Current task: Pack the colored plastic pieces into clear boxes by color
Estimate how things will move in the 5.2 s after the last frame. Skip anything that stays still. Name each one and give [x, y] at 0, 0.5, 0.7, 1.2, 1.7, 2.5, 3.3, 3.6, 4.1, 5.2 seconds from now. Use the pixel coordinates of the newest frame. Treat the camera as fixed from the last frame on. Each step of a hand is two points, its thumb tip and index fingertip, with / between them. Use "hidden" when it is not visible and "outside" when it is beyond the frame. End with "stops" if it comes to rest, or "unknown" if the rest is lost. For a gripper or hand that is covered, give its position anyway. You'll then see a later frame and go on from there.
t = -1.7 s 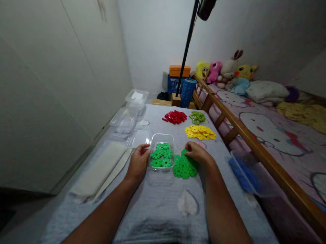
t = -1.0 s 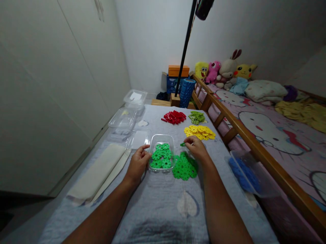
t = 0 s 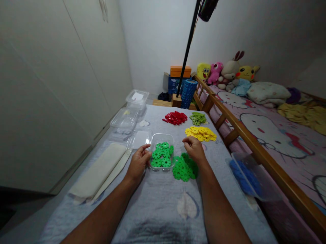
green flower-shaped disc: hidden hidden hidden hidden [184, 157] [184, 154] [168, 147] [163, 145] hidden hidden
right hand: [185, 144]/[182, 143] [173, 152]/[169, 149] [171, 154]/[166, 151] [187, 153]/[183, 153] [188, 157]/[185, 156] [186, 153]/[187, 152] [172, 147]/[169, 148] [166, 146]/[163, 144] [184, 148]/[182, 145] [178, 145]/[177, 146]

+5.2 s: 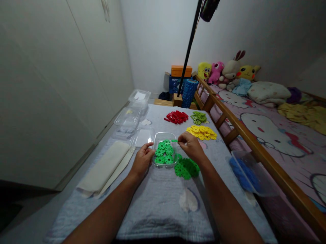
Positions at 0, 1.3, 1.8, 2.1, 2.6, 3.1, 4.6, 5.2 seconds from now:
pile of green discs: [186, 167] [188, 167] [188, 158] [190, 156] [196, 161] stops
green flower-shaped disc: hidden hidden hidden hidden [186, 151] [170, 150] hidden hidden
right hand: [180, 143]/[179, 144] [173, 174]/[175, 158] [182, 158]/[184, 148] [188, 155]/[187, 151] [190, 151]/[187, 150] [174, 150]/[171, 150] [175, 148]/[174, 146] [193, 145]/[192, 143]

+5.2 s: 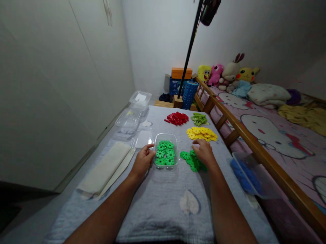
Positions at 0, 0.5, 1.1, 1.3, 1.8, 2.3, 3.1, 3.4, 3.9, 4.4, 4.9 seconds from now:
green flower-shaped disc: hidden hidden [172, 143] [166, 142] hidden hidden hidden hidden hidden hidden hidden
green flower-shaped disc: hidden hidden hidden hidden hidden [185, 154] [172, 149] hidden hidden hidden hidden
green flower-shaped disc: hidden hidden hidden hidden hidden hidden hidden [183, 156] [183, 155] [176, 146] [171, 141]

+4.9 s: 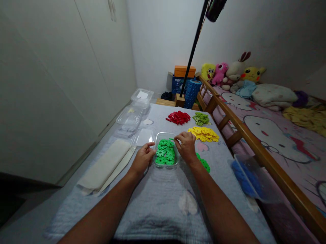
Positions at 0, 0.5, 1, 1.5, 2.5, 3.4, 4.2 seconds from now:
green flower-shaped disc: hidden hidden [196, 155] [195, 155] [174, 149] hidden hidden
right hand: [175, 140]/[174, 141] [194, 147]/[194, 146] [195, 155]/[195, 154] [196, 154]/[196, 153] [177, 150]/[175, 153] unknown

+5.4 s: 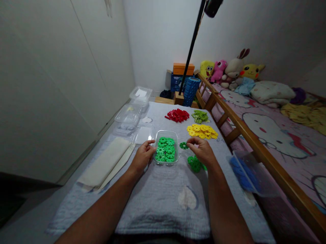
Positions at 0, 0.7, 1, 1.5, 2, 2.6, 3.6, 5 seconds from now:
green flower-shaped disc: hidden hidden hidden [202, 158] [202, 161] [189, 148] hidden hidden
right hand: [187, 144]/[187, 146] [182, 136]/[179, 134] [198, 150]/[196, 147] [202, 159]/[200, 155] [203, 164]/[204, 160] [191, 148]/[190, 147] [198, 158]/[199, 155] [175, 138]/[173, 139]

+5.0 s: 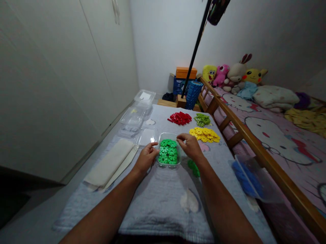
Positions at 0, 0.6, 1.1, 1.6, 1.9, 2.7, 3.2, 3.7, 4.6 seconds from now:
green flower-shaped disc: hidden [199, 159] [182, 152] hidden hidden hidden hidden hidden hidden
green flower-shaped disc: hidden hidden hidden [198, 172] [197, 171] [197, 158] [172, 151] hidden hidden
green flower-shaped disc: [192, 164] [192, 164] [192, 164] [192, 164] [192, 164] [192, 164] [192, 163] [191, 163] [167, 147]
right hand: [178, 141]/[176, 141] [198, 160]/[200, 157] [181, 149]/[179, 148] [192, 152]/[189, 148] [196, 169]/[195, 164] [197, 154]/[196, 152] [175, 149]/[172, 145] [194, 166]/[194, 161] [169, 147]/[165, 146]

